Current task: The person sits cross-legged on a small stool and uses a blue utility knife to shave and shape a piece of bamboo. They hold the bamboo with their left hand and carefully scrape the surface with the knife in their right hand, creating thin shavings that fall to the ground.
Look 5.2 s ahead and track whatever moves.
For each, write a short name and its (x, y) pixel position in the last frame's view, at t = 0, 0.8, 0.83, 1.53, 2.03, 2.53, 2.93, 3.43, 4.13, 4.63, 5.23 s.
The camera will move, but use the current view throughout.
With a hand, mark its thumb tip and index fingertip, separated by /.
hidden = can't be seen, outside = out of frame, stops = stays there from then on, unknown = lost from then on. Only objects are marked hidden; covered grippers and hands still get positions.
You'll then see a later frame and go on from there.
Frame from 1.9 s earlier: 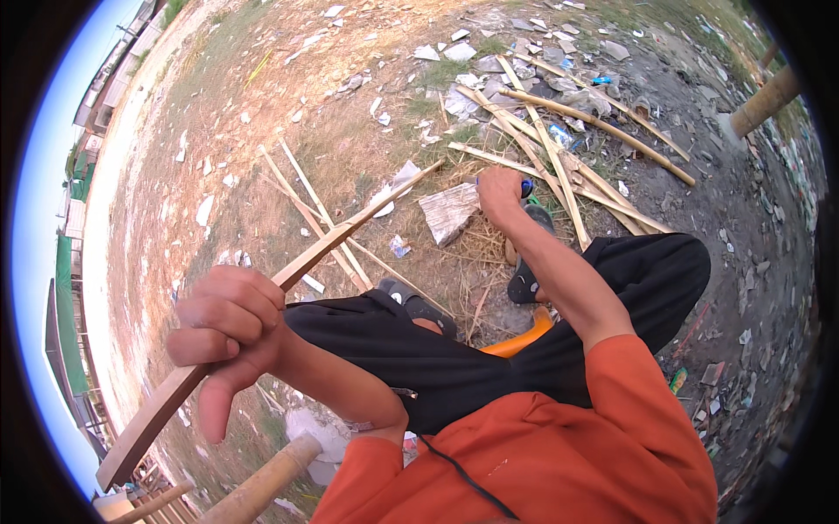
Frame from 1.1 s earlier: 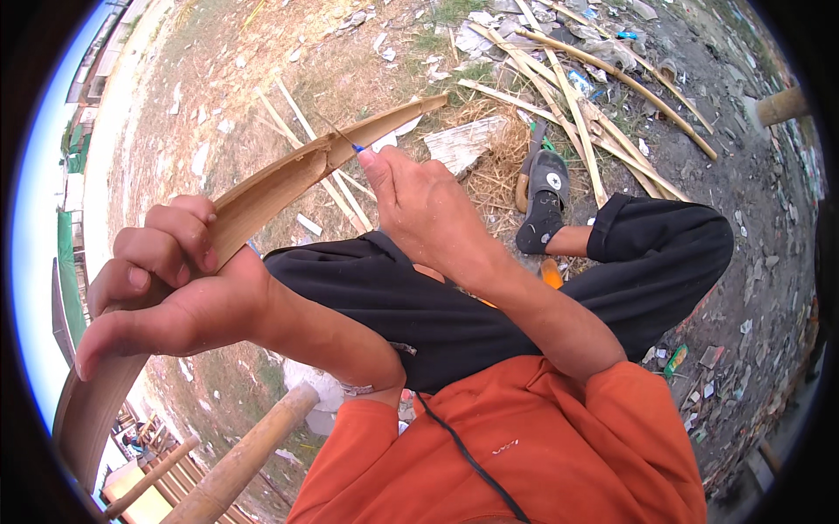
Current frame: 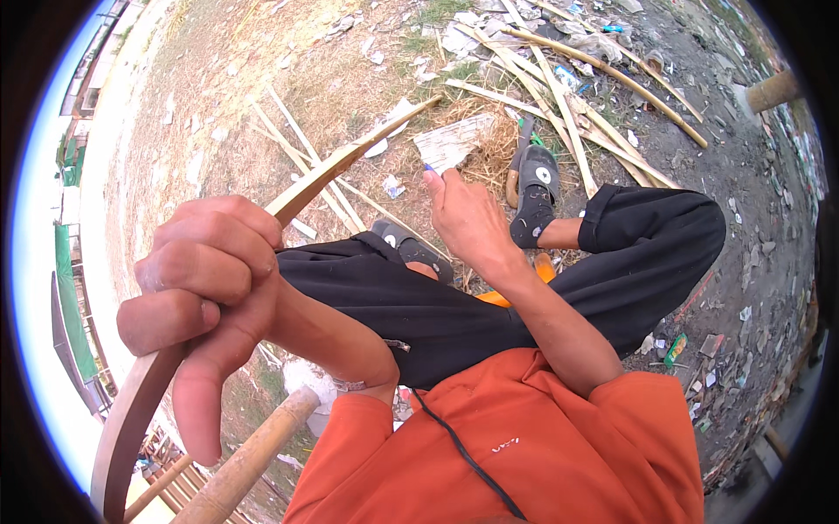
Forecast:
long split bamboo strip: (299, 196) (299, 208) (295, 211) (295, 203) (298, 190) (303, 181) (282, 186) (267, 193) (275, 191) (262, 193) (277, 190)
blue utility knife: (429, 169) (415, 166) (408, 168) (390, 164) (400, 140) (440, 129) (475, 75) (363, 157) (381, 147) (381, 142) (402, 127)
left hand: (206, 464)/(197, 325) (194, 455)/(190, 318) (197, 457)/(192, 319) (188, 452)/(184, 320) (175, 436)/(172, 314) (176, 435)/(172, 312) (151, 399)/(162, 290) (123, 386)/(155, 271) (137, 400)/(161, 276) (120, 378)/(151, 265) (152, 413)/(161, 293)
right hand: (432, 186)/(448, 203) (417, 172)/(429, 185) (412, 173)/(425, 187) (400, 165)/(412, 179) (409, 147)/(420, 158) (436, 133)/(451, 140) (466, 84)/(486, 87) (365, 167)/(384, 182) (387, 155)/(403, 163) (388, 148)/(405, 157) (414, 132)/(429, 143)

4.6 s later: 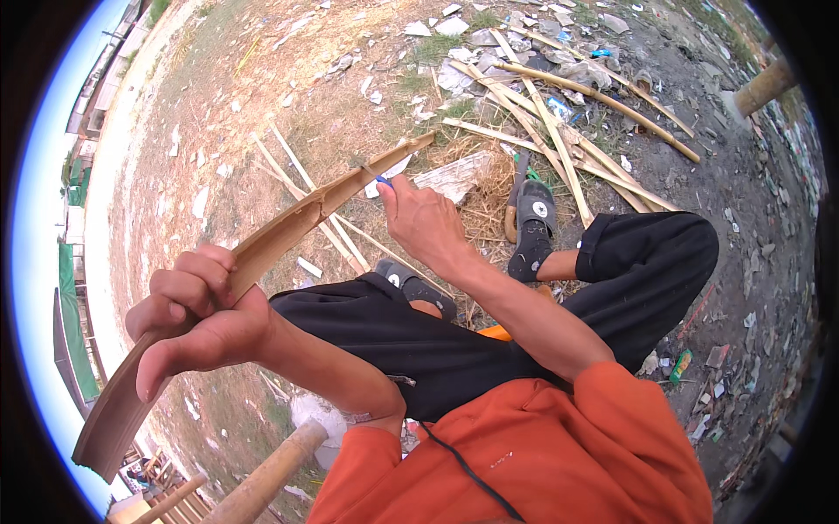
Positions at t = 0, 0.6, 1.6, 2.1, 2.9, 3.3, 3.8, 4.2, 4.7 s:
long split bamboo strip: (275, 240) (288, 236) (286, 252) (301, 245) (316, 245) (312, 237) (311, 232) (311, 236) (304, 239)
blue utility knife: (383, 181) (402, 164) (413, 202) (389, 207) (390, 223) (386, 209) (402, 191) (393, 200) (408, 176)
left hand: (144, 406)/(172, 303) (174, 437)/(183, 329) (216, 458)/(216, 363) (238, 462)/(233, 374) (256, 476)/(251, 379) (259, 473)/(250, 375) (254, 471)/(244, 368) (258, 471)/(244, 369) (240, 465)/(226, 364)
right hand: (389, 187)/(406, 194) (414, 169)/(429, 178) (412, 205)/(421, 218) (399, 204)/(412, 236) (396, 219)/(407, 248) (387, 223)/(400, 257) (402, 198)/(415, 226) (405, 197)/(417, 226) (414, 173)/(429, 204)

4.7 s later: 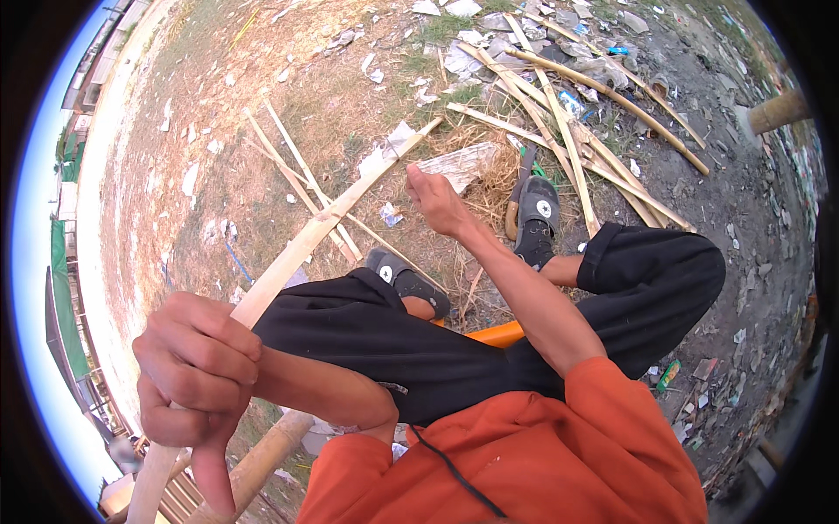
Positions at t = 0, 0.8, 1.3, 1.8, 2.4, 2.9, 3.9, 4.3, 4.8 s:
long split bamboo strip: (288, 262) (284, 255) (265, 256) (261, 272) (265, 268) (262, 257) (271, 245) (260, 243) (249, 263)
blue utility knife: (408, 168) (419, 158) (392, 162) (390, 194) (387, 195) (384, 168) (419, 145) (436, 136) (367, 186)
left hand: (239, 509)/(211, 415) (227, 501)/(197, 410) (181, 474)/(178, 377) (201, 476)/(191, 381) (211, 486)/(193, 387) (192, 472)/(183, 376) (205, 479)/(184, 385) (181, 460)/(172, 363) (186, 463)/(176, 361)
right hand: (415, 165)/(428, 198) (424, 152)/(434, 184) (397, 170)/(409, 184) (389, 199)/(395, 217) (394, 195)/(404, 215) (392, 170)/(401, 188) (422, 147)/(428, 163) (429, 139)/(450, 135) (380, 173)/(390, 212)

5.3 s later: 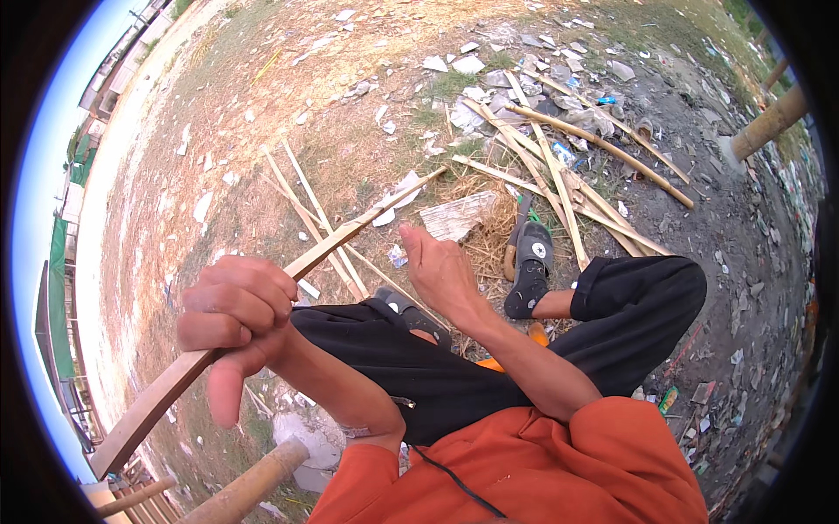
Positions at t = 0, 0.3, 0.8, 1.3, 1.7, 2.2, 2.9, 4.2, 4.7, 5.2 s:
blue utility knife: (400, 227) (385, 224) (420, 219) (409, 214) (409, 219) (422, 203) (428, 192) (388, 235) (403, 217) (422, 213)
left hand: (224, 435)/(236, 333) (218, 433)/(229, 333) (230, 434)/(237, 334) (231, 435)/(240, 336) (237, 436)/(241, 330) (238, 439)/(240, 337) (242, 446)/(234, 345) (217, 431)/(226, 329) (244, 443)/(246, 336) (240, 442)/(240, 339)
right hand: (404, 230)/(413, 245) (395, 228)/(404, 243) (414, 222)/(427, 239) (411, 224)/(427, 238) (416, 220)/(424, 233) (421, 208)/(430, 222) (432, 193)/(440, 208) (397, 234)/(406, 255) (410, 220)/(420, 237) (420, 214)/(429, 232)

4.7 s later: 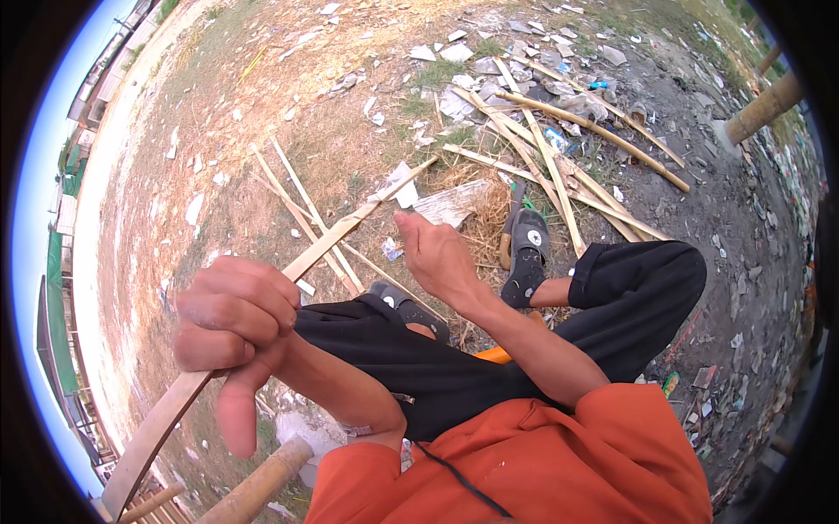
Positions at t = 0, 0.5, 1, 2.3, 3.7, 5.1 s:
blue utility knife: (396, 214) (416, 209) (418, 194) (386, 224) (401, 208) (424, 208)
left hand: (243, 456)/(237, 348) (238, 455)/(231, 351) (235, 462)/(229, 352) (217, 443)/(219, 334) (251, 459)/(244, 349) (215, 436)/(220, 332)
right hand: (403, 217)/(414, 233) (414, 210)/(423, 228) (418, 198)/(429, 217) (398, 225)/(409, 245) (404, 216)/(416, 232) (421, 212)/(434, 223)

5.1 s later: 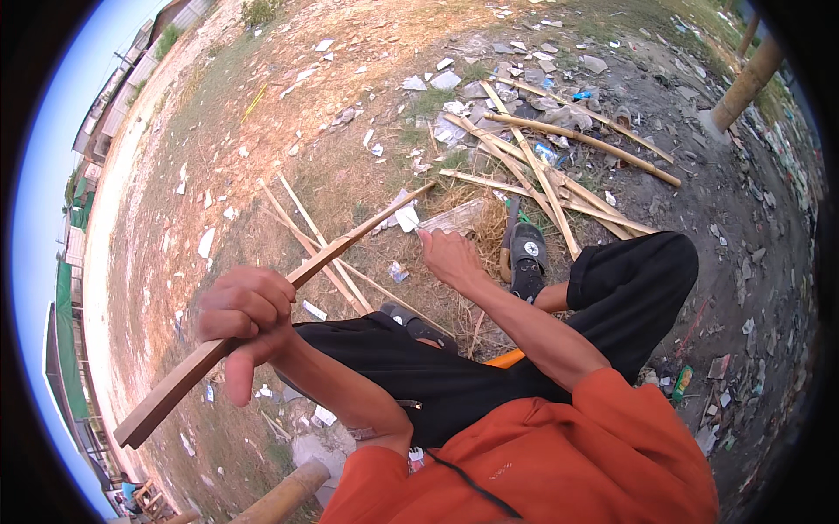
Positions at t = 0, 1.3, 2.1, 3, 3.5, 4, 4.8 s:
long split bamboo strip: (315, 263) (324, 258) (332, 258) (318, 253) (314, 278) (361, 317) (356, 314)
blue utility knife: (418, 229) (412, 228) (423, 220) (434, 201) (393, 269) (411, 288) (416, 262)
left hand: (232, 414)/(241, 327) (260, 428)/(263, 341) (257, 440)/(261, 344) (241, 426)/(246, 334) (241, 395)/(271, 336) (328, 428)/(342, 414) (306, 417)/(324, 410)
right hand: (415, 232)/(429, 242) (412, 229)/(419, 254) (424, 217)/(433, 246) (428, 199)/(445, 211) (401, 264)/(412, 294) (412, 289)/(428, 307) (418, 266)/(428, 282)

